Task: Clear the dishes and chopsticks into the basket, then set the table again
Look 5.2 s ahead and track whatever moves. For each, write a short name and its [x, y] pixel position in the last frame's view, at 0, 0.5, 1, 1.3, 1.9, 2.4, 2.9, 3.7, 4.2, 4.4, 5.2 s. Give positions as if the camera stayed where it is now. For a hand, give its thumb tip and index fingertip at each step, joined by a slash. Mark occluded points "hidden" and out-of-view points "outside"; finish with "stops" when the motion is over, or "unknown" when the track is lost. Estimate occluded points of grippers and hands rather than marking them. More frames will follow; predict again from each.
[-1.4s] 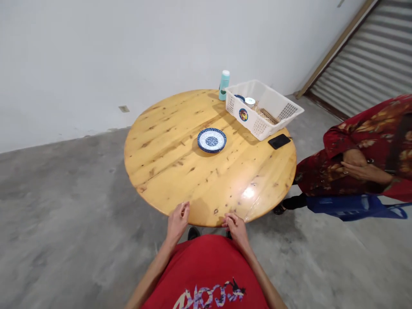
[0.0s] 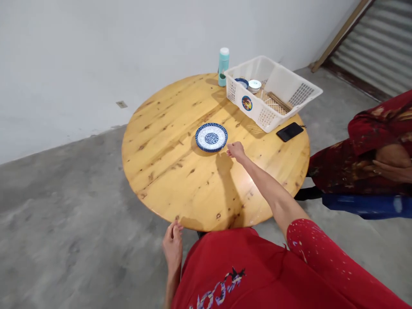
blue and white patterned plate: [212, 137] [213, 137] [215, 135] [232, 145] [260, 175] [257, 175] [251, 171] stops
left hand: [176, 226]/[178, 222] [179, 233]/[180, 230] [181, 220]/[182, 217] [194, 206]/[194, 204] [221, 198]/[222, 197] [214, 204]/[214, 203] [215, 204]/[215, 203] [210, 207]/[211, 205] [211, 206]/[212, 205] [207, 206]/[208, 204] [205, 207]/[206, 205]
right hand: [227, 145]/[228, 149] [224, 143]/[225, 144] [228, 141]/[227, 142] [246, 157]/[243, 161] [269, 188]/[266, 191] [265, 187]/[264, 191] [258, 185]/[257, 186] [279, 195]/[277, 197] [279, 201]/[278, 202] [261, 186]/[260, 188] [255, 185]/[255, 186]

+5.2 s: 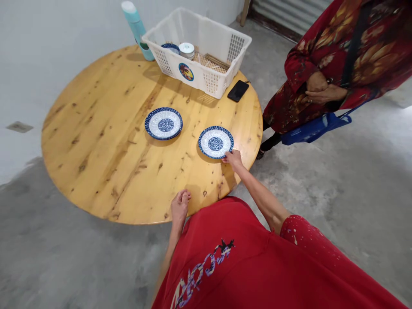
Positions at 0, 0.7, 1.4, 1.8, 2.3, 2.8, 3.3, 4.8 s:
blue and white patterned plate: [164, 124] [164, 124] [164, 124] [163, 124] [166, 123] [156, 135] [145, 186] [143, 176]
left hand: [187, 193]/[188, 191] [162, 216]/[166, 211] [156, 216]/[161, 213] [156, 206]/[161, 206] [159, 191]/[163, 190] [131, 184]/[142, 184] [127, 190]/[134, 191] unknown
right hand: [225, 153]/[225, 153] [210, 179]/[211, 181] [182, 131]/[184, 135] [178, 125]/[182, 127] [178, 116]/[181, 120] [173, 140]/[176, 147] [157, 194]/[157, 202] [150, 188]/[149, 194]

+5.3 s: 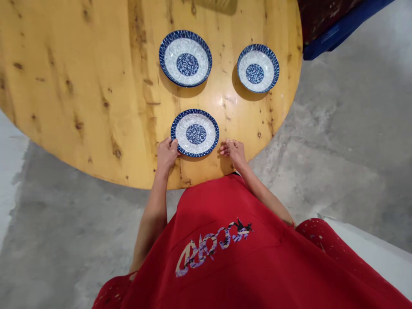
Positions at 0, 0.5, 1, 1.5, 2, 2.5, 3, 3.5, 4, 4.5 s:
blue and white patterned plate: [185, 58] [185, 58] [185, 58] [185, 58] [185, 59] [183, 60] [184, 61] [165, 82] [120, 108] [87, 112]
left hand: [178, 140]/[176, 147] [178, 138]/[176, 145] [177, 137]/[176, 144] [172, 143]/[176, 148] [146, 140]/[151, 142] [171, 78]/[174, 81] [164, 74]/[166, 78] [147, 103]/[153, 109] [92, 120]/[97, 128] [53, 111]/[50, 120]
right hand: [228, 135]/[224, 144] [213, 143]/[213, 148] [213, 144]/[213, 149] [225, 115]/[225, 122] [204, 69]/[207, 80] [211, 68]/[211, 75] unknown

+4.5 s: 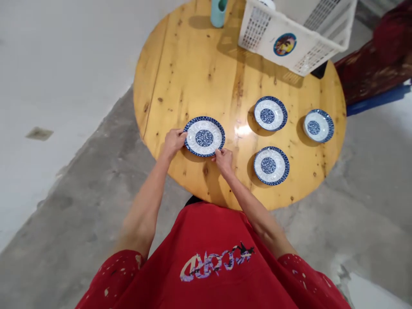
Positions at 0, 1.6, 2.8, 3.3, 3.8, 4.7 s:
blue and white patterned plate: [204, 136] [197, 122] [197, 122] [197, 122] [197, 122] [199, 126]
right hand: [217, 150]/[215, 156] [208, 162]/[206, 168] [232, 206]/[229, 209] [180, 196]/[175, 199] [182, 188]/[178, 190] [199, 145]/[195, 146]

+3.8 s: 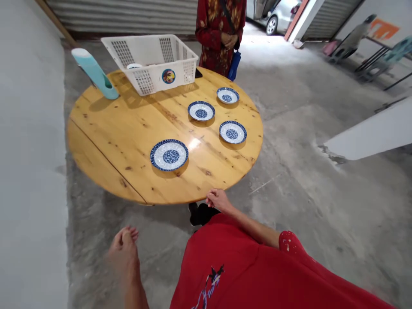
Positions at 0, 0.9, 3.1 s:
blue and white patterned plate: [202, 111] [202, 111] [180, 116]
left hand: [128, 231]/[135, 225] [160, 162]/[158, 168] [141, 141]/[145, 146]
right hand: [207, 196]/[207, 199] [186, 165]/[185, 168] [183, 126]/[181, 126]

